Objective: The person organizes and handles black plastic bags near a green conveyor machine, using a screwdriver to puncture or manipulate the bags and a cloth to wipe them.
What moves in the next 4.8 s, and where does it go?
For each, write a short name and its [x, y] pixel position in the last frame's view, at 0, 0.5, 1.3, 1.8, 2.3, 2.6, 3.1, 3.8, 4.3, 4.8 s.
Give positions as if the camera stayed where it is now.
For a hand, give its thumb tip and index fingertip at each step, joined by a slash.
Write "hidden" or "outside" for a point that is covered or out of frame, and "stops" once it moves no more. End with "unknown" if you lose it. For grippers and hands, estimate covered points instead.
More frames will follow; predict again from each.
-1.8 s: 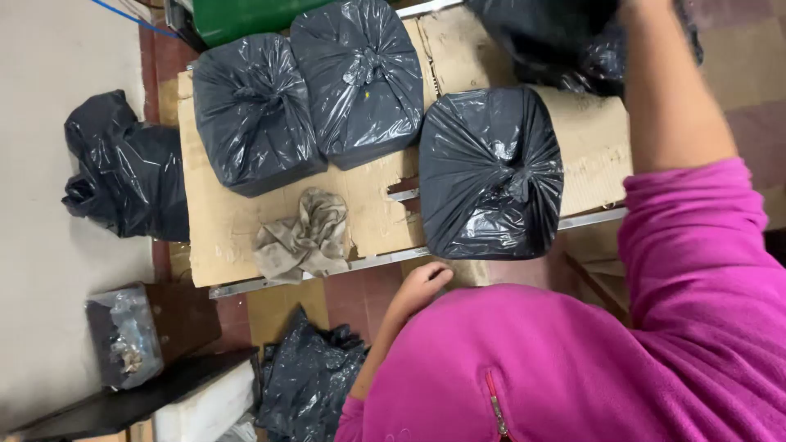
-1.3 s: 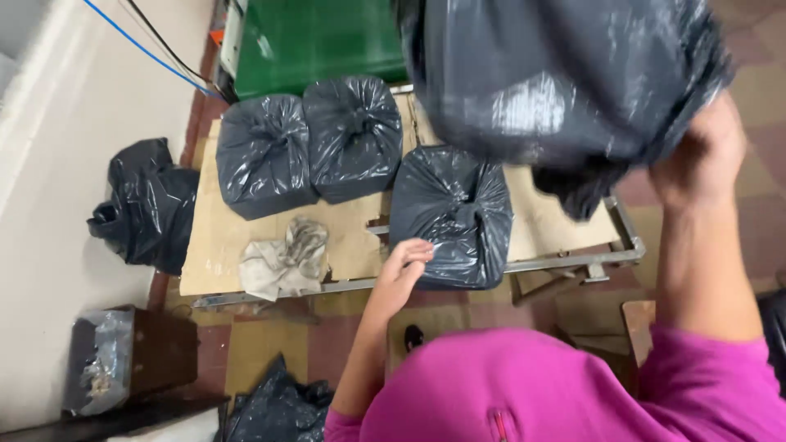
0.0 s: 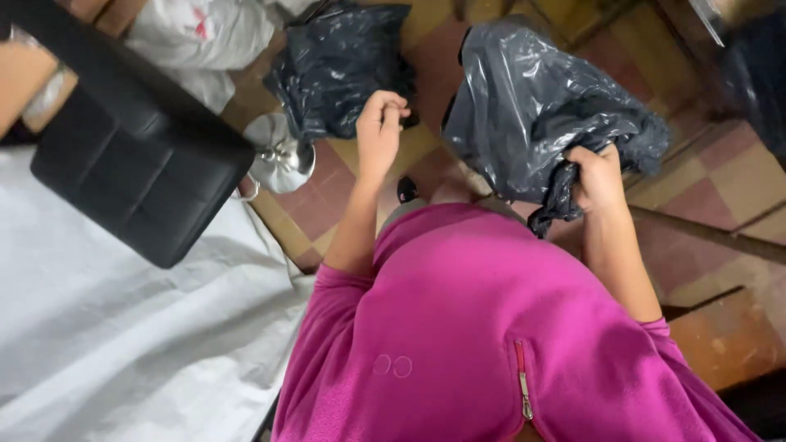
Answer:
empty black plastic bag: [540, 117] [483, 104] [466, 117] [435, 118] [448, 88] [436, 111] [529, 100] [513, 112] [488, 122] [444, 106]
left hand: [402, 109]/[409, 102] [399, 101]/[387, 88] [335, 66]/[333, 52] [326, 71]/[338, 44] [428, 130]/[447, 118] [402, 133]/[425, 113] [466, 118]/[488, 74] [513, 120]/[523, 118] [420, 125]/[425, 111] [502, 120]/[507, 112]
right hand: [565, 157]/[564, 139] [545, 140]/[541, 114] [626, 172]/[618, 166] [559, 198]/[558, 194] [464, 81]/[466, 74] [460, 106]/[457, 100] [504, 91]/[509, 90] [576, 86]/[571, 100] [573, 95]/[576, 98] [473, 135]/[471, 107]

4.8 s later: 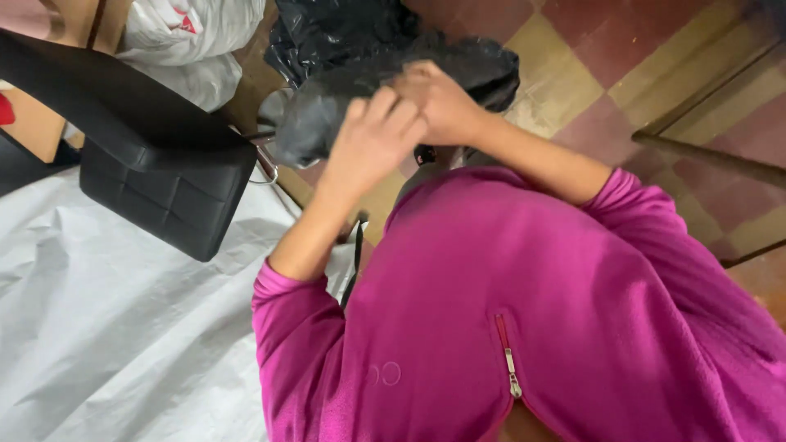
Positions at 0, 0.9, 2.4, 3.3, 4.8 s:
empty black plastic bag: [368, 98] [415, 110] [320, 100] stops
left hand: [411, 130]/[412, 121] [303, 83]/[302, 71] [262, 181]/[239, 184] [355, 141]/[339, 139] outside
right hand: [404, 135]/[396, 99] [507, 76]/[512, 66] [395, 112]/[396, 99] [439, 120]/[434, 103] outside

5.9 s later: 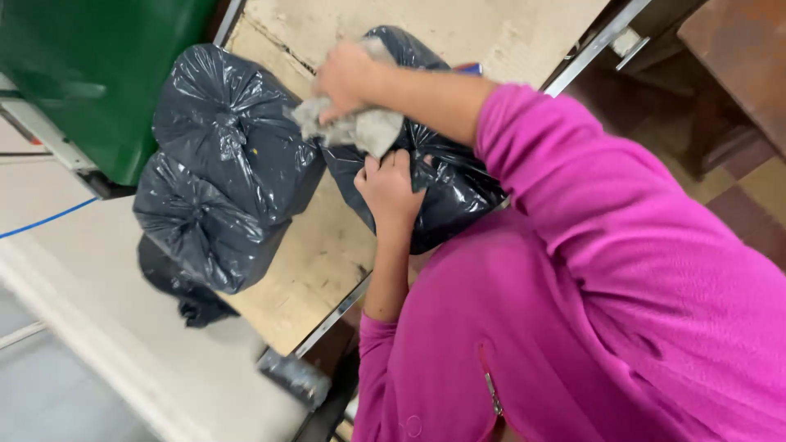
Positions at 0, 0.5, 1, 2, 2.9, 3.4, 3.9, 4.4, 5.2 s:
beige wiping cloth: [354, 113] [375, 85] [484, 53] outside outside outside [568, 21] [343, 195] [259, 219]
knotted full black bag: [418, 160] [382, 169] [352, 110] [404, 51] stops
left hand: [425, 159]/[404, 161] [356, 175]/[350, 167] [262, 57]/[271, 69] outside outside outside [558, 54]/[567, 23] [330, 205]/[333, 205] [291, 234]/[278, 231]
right hand: [322, 121]/[323, 87] [363, 59]/[362, 58] [449, 40]/[451, 55] unknown

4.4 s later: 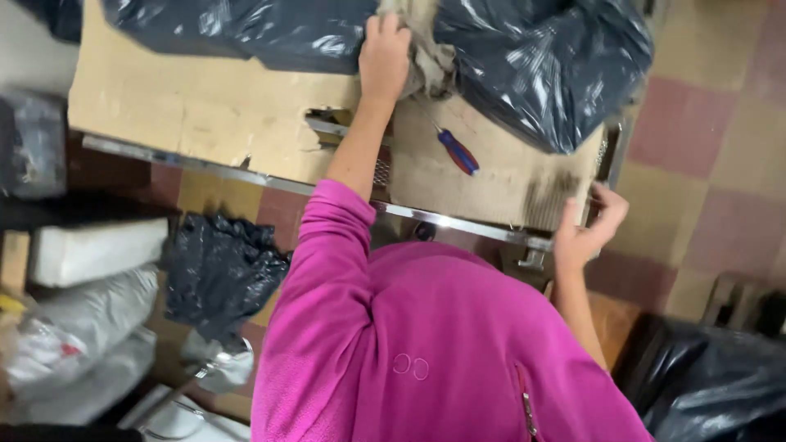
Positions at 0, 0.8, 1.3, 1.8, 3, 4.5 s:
beige wiping cloth: [421, 55] outside outside outside [382, 69] [273, 30]
knotted full black bag: [172, 22] [172, 22] [172, 22] [172, 22] outside [254, 61]
knotted full black bag: [307, 31] [307, 31] outside outside [379, 35] [379, 35]
left hand: [405, 42]/[405, 46] [332, 3]/outside [374, 44]/[352, 1] outside [271, 4]/outside [281, 85]/[275, 52]
right hand: [566, 203]/[590, 188] outside outside outside [346, 74]/[373, 31] [231, 25]/[246, 19]

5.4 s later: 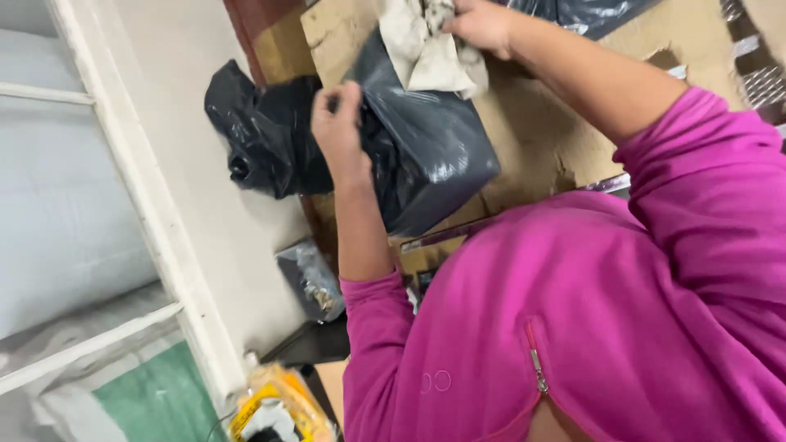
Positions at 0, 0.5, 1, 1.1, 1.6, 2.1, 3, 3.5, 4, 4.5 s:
beige wiping cloth: [427, 47] [471, 97] [463, 154] [470, 151] [526, 140] [705, 34] [707, 46] stops
knotted full black bag: [418, 141] [396, 116] [394, 114] [398, 99] [395, 123] [372, 109] [389, 105] [401, 99] [400, 96] [411, 107]
left hand: [353, 93]/[349, 93] [319, 109]/[340, 102] [345, 98]/[364, 92] [355, 91]/[374, 88] [410, 93]/[404, 85] [378, 122]/[369, 102] [386, 105]/[392, 110] [402, 102]/[407, 78] [408, 105]/[408, 78] [409, 110]/[409, 89]
right hand: [448, 32]/[435, 28] [490, 117]/[498, 103] [489, 182]/[495, 154] [488, 186]/[490, 150] [580, 146]/[577, 124] [694, 90]/[728, 20] outside outside outside outside

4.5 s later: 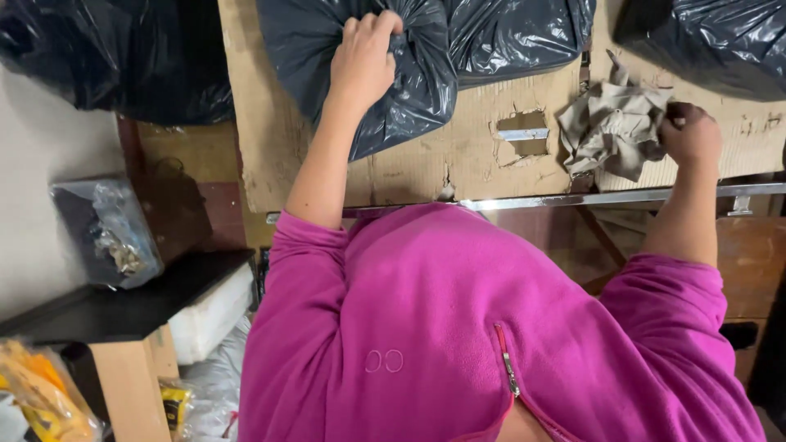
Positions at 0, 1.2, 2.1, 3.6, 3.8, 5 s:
knotted full black bag: [362, 59] [377, 64] [383, 49] [393, 51] [407, 33] [408, 33]
blue and red screwdriver: [669, 119] [458, 116] [443, 110] [479, 119] [468, 108] [459, 84]
left hand: [381, 56]/[393, 31] [394, 53]/[404, 24] [405, 50]/[426, 18] [397, 53]/[407, 16] [408, 44]/[422, 8] [403, 28]/outside
right hand: [665, 115]/[675, 106] [482, 146]/[476, 114] [458, 141]/[450, 111] [470, 144]/[465, 114] [469, 140]/[464, 107] [457, 117]/[453, 81]

